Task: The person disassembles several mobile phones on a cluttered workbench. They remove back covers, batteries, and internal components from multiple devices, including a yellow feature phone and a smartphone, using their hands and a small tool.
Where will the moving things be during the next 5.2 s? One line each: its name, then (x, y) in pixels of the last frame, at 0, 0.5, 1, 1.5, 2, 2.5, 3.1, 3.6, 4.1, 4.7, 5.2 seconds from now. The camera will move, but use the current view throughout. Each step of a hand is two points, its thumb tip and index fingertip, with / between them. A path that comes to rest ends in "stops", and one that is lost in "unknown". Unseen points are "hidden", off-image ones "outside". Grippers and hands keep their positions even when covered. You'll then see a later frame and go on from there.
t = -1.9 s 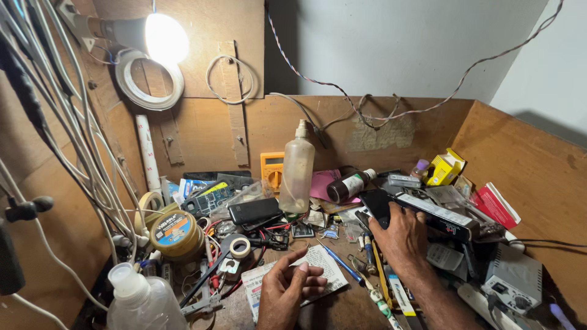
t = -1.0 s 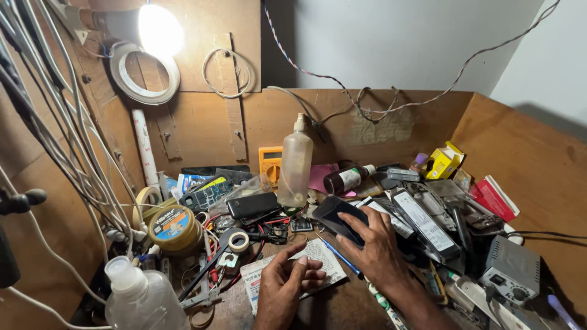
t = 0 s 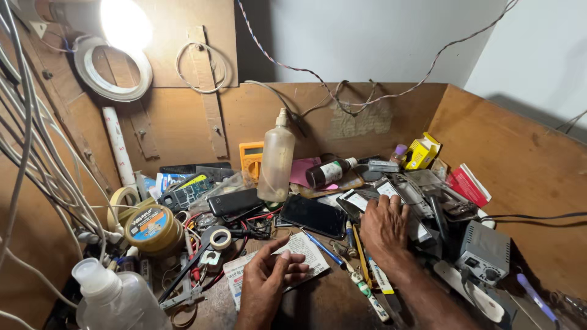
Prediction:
black and white glue tube: (362, 203) (424, 181) (401, 198) (350, 236) (376, 221) (368, 229) (385, 215) (382, 218) (383, 219) (378, 226) (360, 232)
long black and white glue box: (405, 212) (405, 212) (391, 213) (321, 215) (319, 246) (332, 252) (352, 247) (338, 252) (347, 244) (329, 263) (339, 269)
left hand: (286, 254)/(288, 238) (285, 254)/(286, 238) (286, 253)/(288, 238) (325, 227)/(315, 195) (304, 250)/(309, 222) (314, 264)/(314, 233) (359, 257)/(336, 213) (328, 229)/(314, 223) (332, 245)/(336, 227) (333, 263)/(319, 219) (341, 270)/(327, 227)
right hand: (369, 214)/(375, 208) (420, 180)/(418, 182) (386, 225)/(409, 217) (325, 259)/(332, 241) (350, 242)/(351, 224) (349, 243)/(358, 244) (359, 227)/(357, 239) (353, 234)/(351, 228) (349, 236)/(350, 229) (349, 234)/(348, 228) (371, 236)/(366, 235)

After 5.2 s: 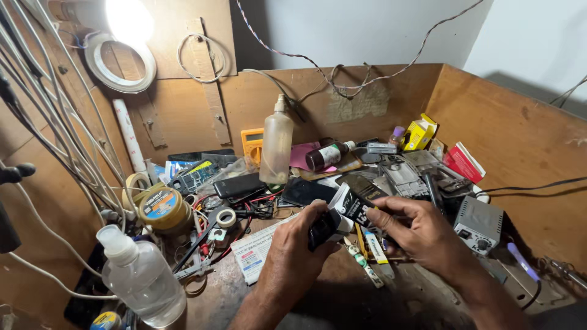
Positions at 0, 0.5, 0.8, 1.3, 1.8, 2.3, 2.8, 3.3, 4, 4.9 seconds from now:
black and white glue tube: (356, 208) (367, 232) (363, 238) (349, 210) hidden hidden hidden hidden hidden hidden
long black and white glue box: (324, 228) (333, 238) (331, 244) (308, 226) (315, 213) (304, 202) (306, 205) (303, 207) (304, 210) (356, 197)
left hand: (340, 245)/(326, 205) (347, 258)/(340, 219) (346, 262)/(340, 223) (329, 242)/(313, 197) (334, 228)/(314, 194) (318, 210)/(310, 192) (324, 215)/(314, 194) (325, 218)/(299, 185) (328, 218)/(304, 186) (301, 223)/(280, 197)
right hand: (369, 213)/(364, 213) (372, 238)/(369, 222) (370, 237)/(373, 232) (369, 192)/(374, 178) (339, 210)/(333, 209) (324, 191)/(321, 189) (326, 192)/(323, 176) (330, 198)/(326, 186) (329, 215)/(325, 197) (351, 222)/(362, 222)

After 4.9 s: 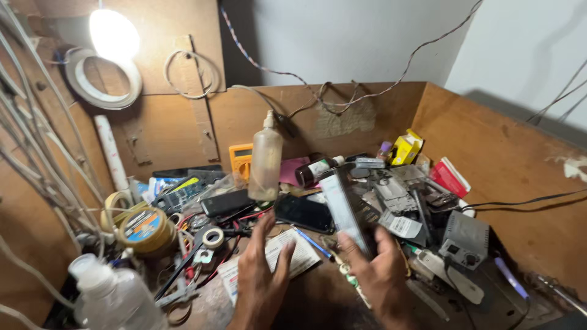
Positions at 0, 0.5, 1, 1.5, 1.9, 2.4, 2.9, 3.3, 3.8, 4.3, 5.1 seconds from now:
long black and white glue box: (347, 213) (393, 184) stops
yellow and white feature phone: (184, 184) (184, 184) (184, 184) (184, 184) (184, 184) (184, 184) (184, 184) (184, 184) hidden hidden (197, 182)
left hand: (291, 241)/(270, 213) (294, 280)/(286, 257) (284, 288)/(286, 260) (298, 275)/(296, 254) (276, 268)/(275, 242) (263, 244)/(257, 218) (276, 280)/(270, 255) (257, 235)/(249, 213) (195, 187)/(195, 185) (186, 191)/(184, 188) (188, 191)/(187, 187)
right hand: (342, 238)/(353, 238) (392, 200)/(414, 192) (391, 195)/(410, 185) (319, 214)/(332, 197) (289, 237)/(293, 233) (281, 241)/(286, 235) (290, 241)/(294, 239) (290, 245)/(292, 241) (288, 245)/(289, 242) stops

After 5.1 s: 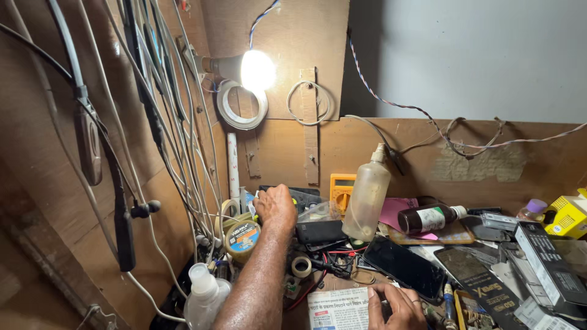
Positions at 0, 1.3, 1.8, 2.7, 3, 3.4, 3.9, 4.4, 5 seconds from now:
yellow and white feature phone: (293, 201) (301, 155) (351, 289) (334, 287) (335, 290) (335, 292) (336, 295) (349, 293) (347, 282)
left hand: (283, 206)/(283, 202) (300, 161)/(295, 161) (333, 262)/(345, 266) (344, 279)/(368, 260) (342, 278)/(367, 260) (344, 282)/(368, 265) (331, 269)/(374, 270) (336, 273)/(348, 270) (340, 273)/(346, 260)
right hand: (369, 291)/(374, 289) (373, 290)/(377, 290) (378, 285)/(381, 282) (381, 285)/(387, 285) (381, 285)/(386, 286) (379, 288)/(385, 284) (374, 292)/(388, 281) (381, 289)/(380, 285) (383, 285)/(388, 280)

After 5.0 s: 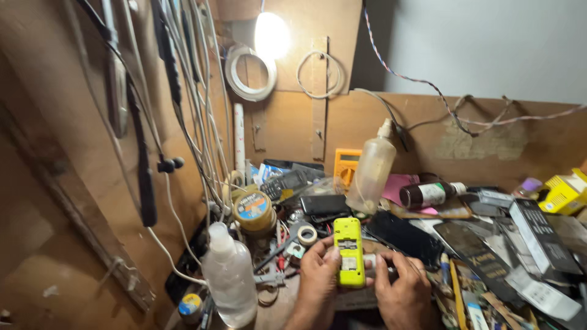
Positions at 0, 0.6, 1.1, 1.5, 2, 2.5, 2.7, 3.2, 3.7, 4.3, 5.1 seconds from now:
yellow and white feature phone: (349, 252) (323, 184) (285, 175) (285, 178) (265, 190) (280, 181) (288, 178) (291, 180) (302, 147) (349, 265) (345, 252)
left hand: (340, 245)/(345, 234) (320, 189)/(319, 191) (292, 190)/(279, 177) (293, 195)/(289, 186) (288, 173)/(283, 170) (284, 186)/(282, 180) (279, 179)/(279, 175) (286, 184)/(276, 173) (288, 159)/(289, 151) (350, 257)/(334, 226) (359, 250)/(344, 227)
right hand: (380, 258)/(384, 253) (376, 260)/(382, 257) (375, 260)/(379, 259) (375, 259)/(380, 259) (375, 259)/(378, 259) (371, 261)/(375, 262) (372, 261)/(376, 260) (372, 260)/(376, 261) (368, 261)/(372, 262) (386, 263)/(392, 261) (359, 288)/(366, 281)

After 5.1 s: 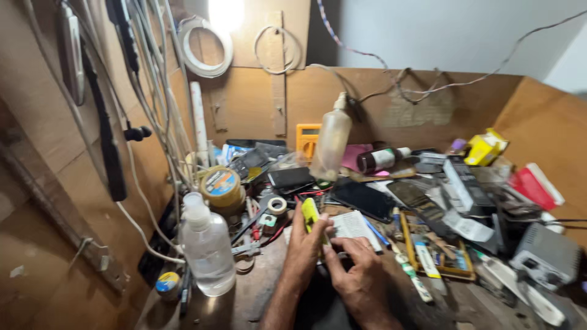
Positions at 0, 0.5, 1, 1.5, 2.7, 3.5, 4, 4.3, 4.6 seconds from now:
yellow and white feature phone: (312, 220) (320, 226) (316, 232) (317, 235) (318, 227) stops
small thin metal tool: hidden hidden hidden hidden (359, 242) (343, 242) (399, 236) (431, 241) (430, 241)
left hand: (325, 217)/(309, 199) (332, 231)/(306, 204) (326, 241)/(302, 210) (323, 242)/(307, 219) (348, 244)/(350, 239) (346, 244)/(349, 237) (340, 236)/(338, 224) (334, 232)/(335, 221) (333, 232)/(335, 221)
right hand: (327, 249)/(333, 242) (384, 249)/(394, 242) (394, 236)/(396, 232) (377, 235)/(388, 234) (375, 238)/(368, 241) (347, 246)/(349, 239) (409, 236)/(411, 230) (438, 239)/(442, 235) (438, 240)/(443, 236)

